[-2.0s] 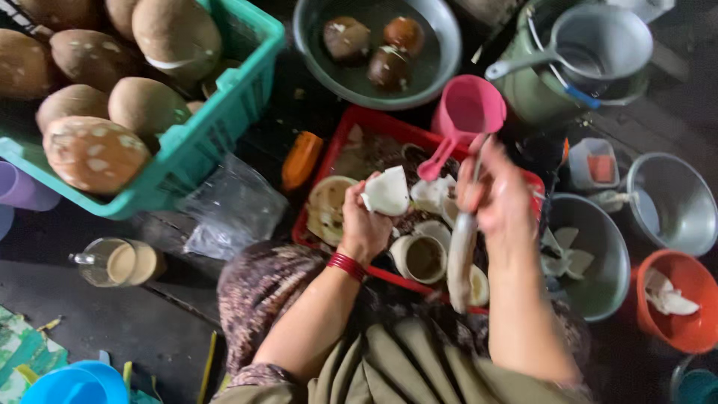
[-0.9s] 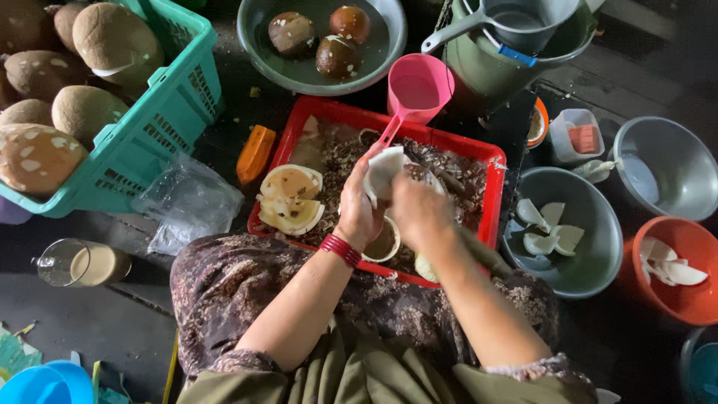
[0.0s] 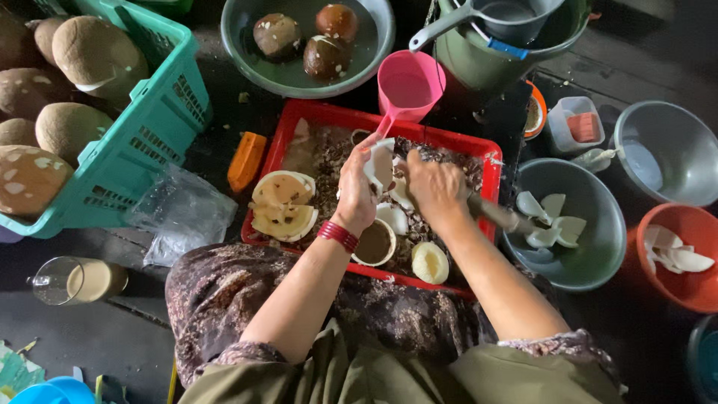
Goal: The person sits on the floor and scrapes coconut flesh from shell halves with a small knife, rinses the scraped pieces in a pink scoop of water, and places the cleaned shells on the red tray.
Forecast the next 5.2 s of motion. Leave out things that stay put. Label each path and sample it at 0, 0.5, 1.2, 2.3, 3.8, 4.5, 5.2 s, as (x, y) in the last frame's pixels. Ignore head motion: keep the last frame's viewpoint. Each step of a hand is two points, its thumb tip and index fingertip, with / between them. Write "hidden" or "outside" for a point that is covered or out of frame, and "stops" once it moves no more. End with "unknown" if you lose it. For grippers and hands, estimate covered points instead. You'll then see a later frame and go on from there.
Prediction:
knife with pale wrapped handle: (470, 202) (448, 209) (459, 218) (476, 195) (471, 192) (457, 192) (468, 238)
white coconut flesh wedge: (380, 165) (372, 158) (318, 74) hidden hidden hidden hidden
large curved white coconut flesh piece: (406, 185) (406, 185) (406, 185) (406, 185) (416, 191) (414, 181) (388, 182)
left hand: (357, 150)/(374, 136) (352, 143)/(372, 129) (313, 86)/(319, 59) (405, 92)/(386, 64) (416, 208)/(417, 187) (385, 175)/(361, 155) (372, 172)/(380, 154)
right hand: (407, 179)/(411, 174) (384, 189)/(389, 194) (432, 187)/(441, 193) (461, 182)/(469, 182) (459, 187)/(465, 195) (439, 174)/(426, 163) (416, 209)/(415, 209)

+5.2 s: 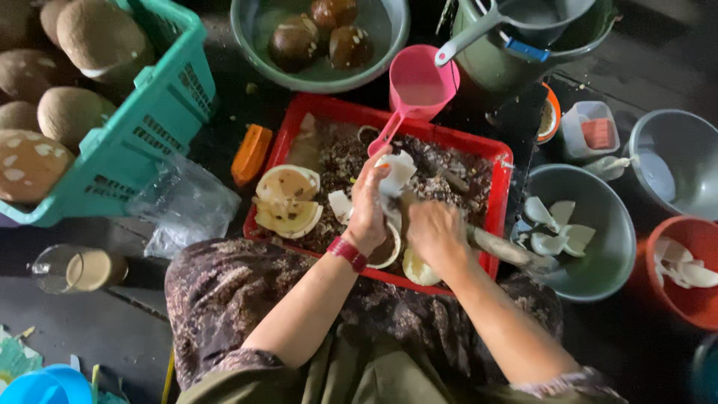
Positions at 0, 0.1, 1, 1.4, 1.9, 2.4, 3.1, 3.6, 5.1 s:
knife with pale wrapped handle: (473, 236) (475, 216) (475, 212) (468, 216) (464, 197) (494, 214) hidden hidden (478, 216)
large curved white coconut flesh piece: (394, 174) (389, 171) (400, 167) (397, 166) (389, 157) (372, 108) hidden hidden hidden
long white coconut flesh piece: (383, 172) (383, 172) (383, 172) (383, 172) (383, 172) (383, 172) (398, 163) (395, 176) (407, 169)
left hand: (378, 164)/(388, 145) (378, 164)/(386, 144) (378, 146)/(391, 128) (371, 142)/(392, 124) (371, 138)/(397, 119) (345, 83)/(355, 77) (395, 179)/(388, 172) (365, 143)/(399, 151) (391, 151)/(410, 146)
right hand: (421, 203)/(420, 203) (416, 208)/(418, 204) (421, 183)/(421, 168) (412, 176)/(413, 159) (392, 178)/(405, 183) (436, 170)/(447, 182) (446, 172)/(451, 179) (391, 184)/(398, 170) (433, 185)/(432, 181)

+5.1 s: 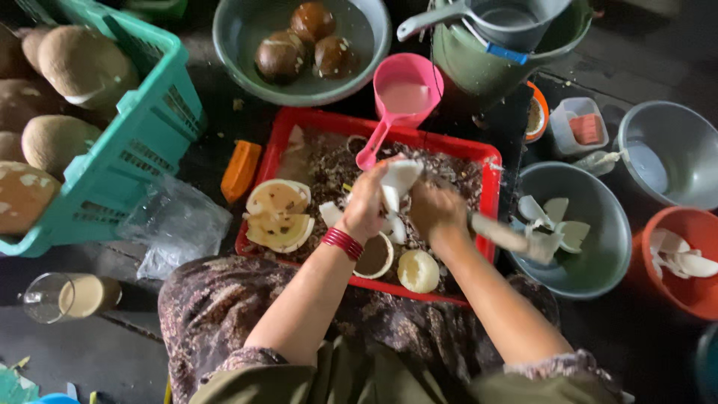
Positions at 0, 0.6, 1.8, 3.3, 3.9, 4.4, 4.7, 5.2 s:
knife with pale wrapped handle: (473, 222) (464, 228) (453, 228) hidden (462, 239) (470, 228) (476, 227) (446, 236)
long white coconut flesh piece: (399, 181) (384, 173) (376, 163) hidden hidden hidden hidden hidden
small white coconut flesh piece: (396, 227) (396, 227) (396, 227) (385, 189) (387, 179) (388, 177) (385, 175) (379, 171)
left hand: (383, 163)/(402, 157) (370, 160)/(382, 150) (356, 133)/(380, 125) (382, 195)/(373, 176) (367, 170)/(387, 159) (373, 165)/(388, 155) (371, 163)/(386, 155) (361, 153)/(382, 142)
right hand: (427, 193)/(425, 190) (408, 210)/(415, 219) (387, 205)/(386, 208) (408, 180)/(411, 168) (402, 209)/(403, 211) (424, 184)/(426, 182) (414, 193)/(420, 196) (395, 202)/(393, 187)

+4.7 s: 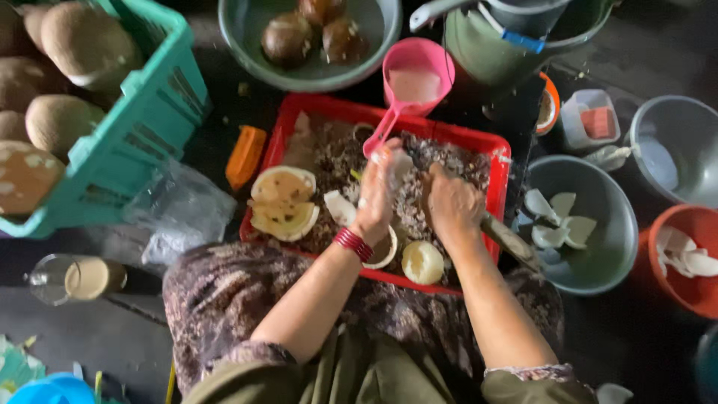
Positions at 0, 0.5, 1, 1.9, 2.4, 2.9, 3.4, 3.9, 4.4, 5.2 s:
knife with pale wrapped handle: (485, 222) (456, 231) (465, 219) (438, 196) stops
small white coconut flesh piece: (398, 167) (393, 163) (371, 160) hidden hidden hidden hidden hidden hidden hidden
bunch of white coconut flesh pieces: hidden hidden hidden hidden hidden (410, 92) (415, 90) (433, 110) (547, 193) (557, 222)
gray plastic dipper: (522, 7) (522, 7) (522, 7) (522, 7) (522, 7) (522, 7) (522, 7) outside (528, 39) (528, 39)
left hand: (383, 155)/(398, 146) (374, 144)/(395, 133) (369, 149)/(370, 140) (411, 90)/(410, 80) (412, 87)/(409, 62) (404, 131)/(389, 105) (390, 123)/(388, 110) (413, 105)/(412, 85) (315, 161)/(309, 139) (335, 210)/(329, 195)
right hand: (425, 186)/(430, 189) (406, 194)/(404, 179) (410, 184)/(416, 181) (404, 73)/(408, 76) (406, 50)/(408, 62) (400, 90)/(407, 73) (405, 87)/(409, 57) (442, 97)/(452, 76) (548, 184)/(555, 176) (432, 218)/(435, 196)

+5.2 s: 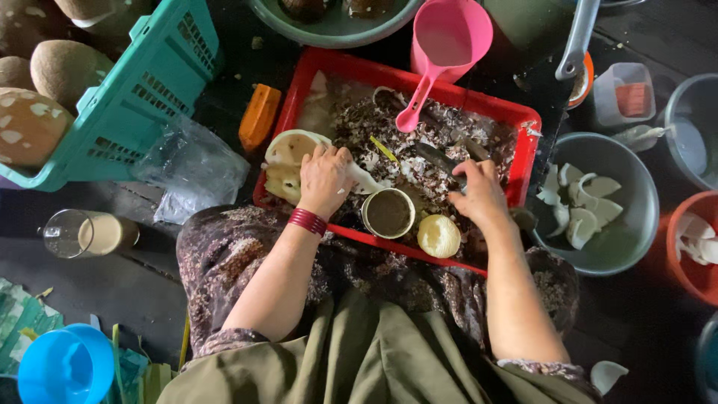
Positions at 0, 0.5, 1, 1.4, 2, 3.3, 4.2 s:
small metal peeler: hidden (467, 164) (453, 154) (420, 174) (422, 186) (456, 173) hidden
brown shelled coconut with white streak: (305, 7) (305, 7) (305, 7) (305, 7) outside (403, 203) (399, 206)
left hand: (353, 180)/(348, 164) (378, 173)/(380, 155) (353, 158)/(354, 140) (358, 113)/(355, 94) (335, 8)/outside (437, 217)/(397, 155) (411, 219)/(389, 163)
right hand: (453, 193)/(457, 171) (454, 168)/(458, 146) (465, 166)/(456, 161) (439, 183)/(429, 170) (441, 196)/(428, 176) (470, 182)/(470, 161) (462, 200)/(465, 179)

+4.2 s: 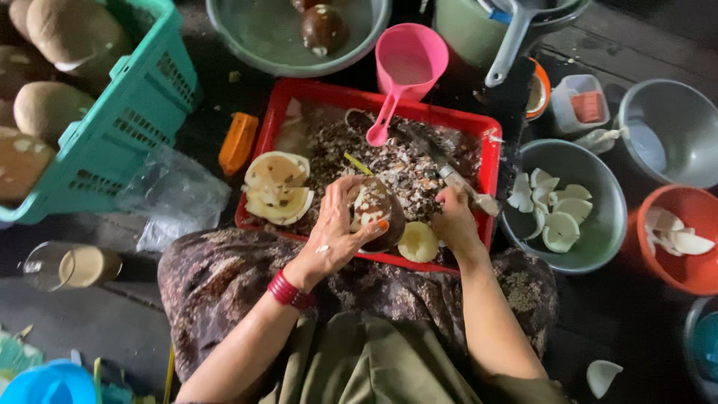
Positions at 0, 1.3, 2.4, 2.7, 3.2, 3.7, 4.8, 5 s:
small metal peeler: hidden (358, 207) (408, 180) (427, 169) (394, 179) hidden (380, 167) hidden
left hand: (387, 227)/(362, 176) (388, 219)/(376, 169) (391, 210)/(365, 161) (396, 205)/(384, 171) (388, 212)/(366, 170) (386, 241)/(368, 162) (382, 234)/(371, 173) (379, 231)/(375, 177)
right hand: (438, 208)/(439, 188) (373, 219)/(366, 197) (419, 199)/(403, 182) (432, 192)/(414, 180) (398, 196)/(396, 195) (404, 201)/(395, 194) (384, 188)/(382, 167) (376, 208)/(370, 184)

